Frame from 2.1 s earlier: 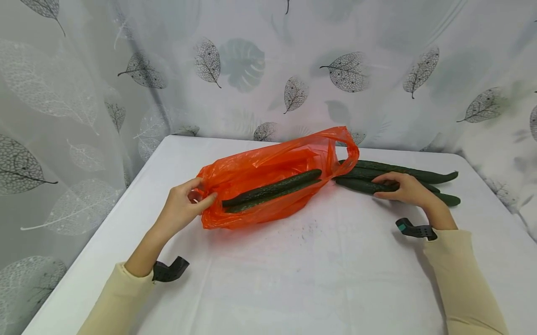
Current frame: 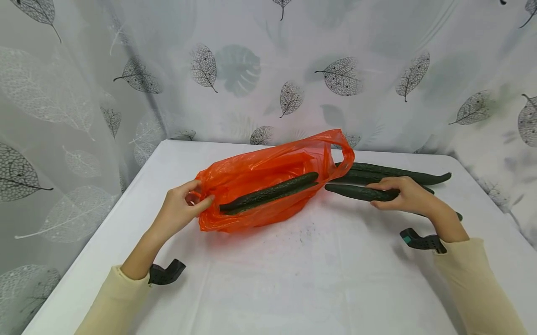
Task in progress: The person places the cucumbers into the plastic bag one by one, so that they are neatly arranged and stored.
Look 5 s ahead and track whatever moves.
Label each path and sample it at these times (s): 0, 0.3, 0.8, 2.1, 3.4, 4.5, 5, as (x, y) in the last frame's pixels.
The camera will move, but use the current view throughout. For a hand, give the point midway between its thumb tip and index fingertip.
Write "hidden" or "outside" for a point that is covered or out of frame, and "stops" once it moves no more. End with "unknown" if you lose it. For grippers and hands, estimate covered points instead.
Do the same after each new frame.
dark green cucumber: (393, 195) (393, 195) (386, 186) (329, 172) (278, 174) (268, 178) (267, 179)
right hand: (372, 198) (371, 197) (363, 190) (315, 177) (266, 183) (256, 189) (256, 188)

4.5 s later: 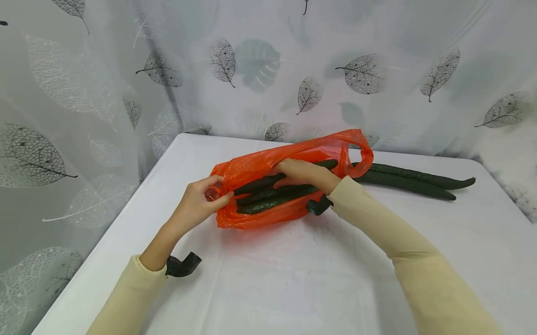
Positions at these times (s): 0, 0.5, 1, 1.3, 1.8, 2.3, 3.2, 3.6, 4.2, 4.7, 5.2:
right hand: (272, 186) (272, 185) (273, 185) (275, 186) (285, 189) (291, 180) (328, 169) (348, 163) (373, 166) (378, 173) (378, 179)

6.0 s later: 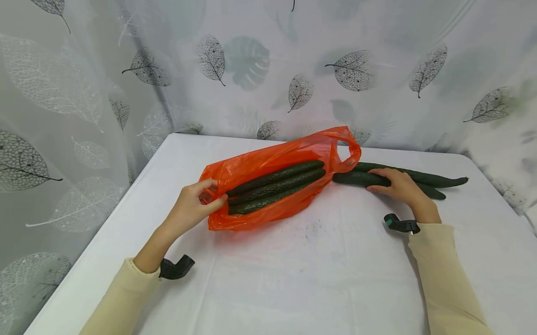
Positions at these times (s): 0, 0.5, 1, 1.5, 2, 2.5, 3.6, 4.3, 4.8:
dark green cucumber: (390, 181) (391, 184) (390, 188) (392, 193) (392, 199) (389, 197) (359, 173) (316, 165) (299, 169)
right hand: (371, 181) (371, 183) (371, 188) (371, 194) (370, 202) (366, 202) (339, 176) (302, 168) (288, 172)

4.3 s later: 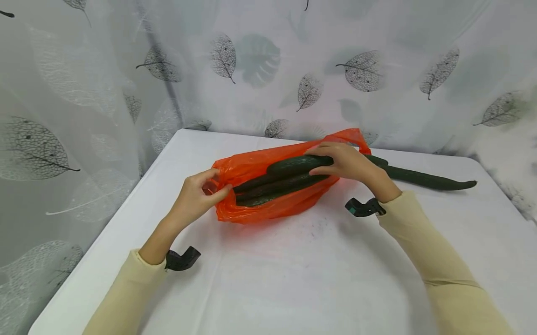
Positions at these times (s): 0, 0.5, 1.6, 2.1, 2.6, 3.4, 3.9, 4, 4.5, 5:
dark green cucumber: (328, 163) (311, 166) (282, 170) (280, 167) stops
right hand: (311, 166) (297, 170) (274, 174) (271, 168) (270, 167) (271, 169) (275, 175) (276, 176) (281, 177) (285, 176)

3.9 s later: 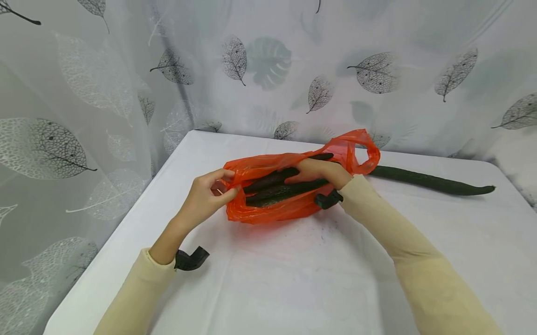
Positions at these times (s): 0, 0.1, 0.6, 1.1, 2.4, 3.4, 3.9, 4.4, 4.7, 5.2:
right hand: (284, 176) (285, 178) (290, 179) (294, 178) (322, 173) (373, 165) (389, 163) (395, 168) (400, 169) (403, 176)

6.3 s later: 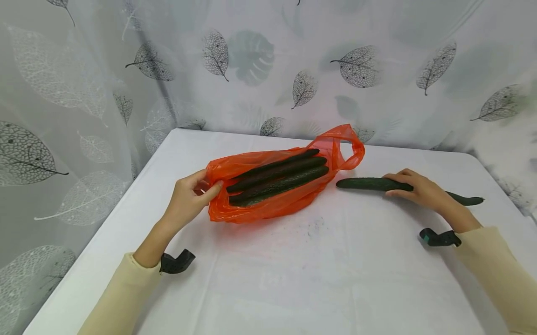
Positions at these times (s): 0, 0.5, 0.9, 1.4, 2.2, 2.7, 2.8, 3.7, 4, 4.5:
long dark green cucumber with curved tip: (410, 186) (408, 191) (404, 192) (391, 187) (350, 173) (324, 168) (318, 168) (289, 175) (283, 175) (279, 170)
right hand: (389, 187) (386, 192) (382, 194) (372, 189) (337, 179) (313, 171) (307, 172) (275, 180) (269, 178) (268, 171)

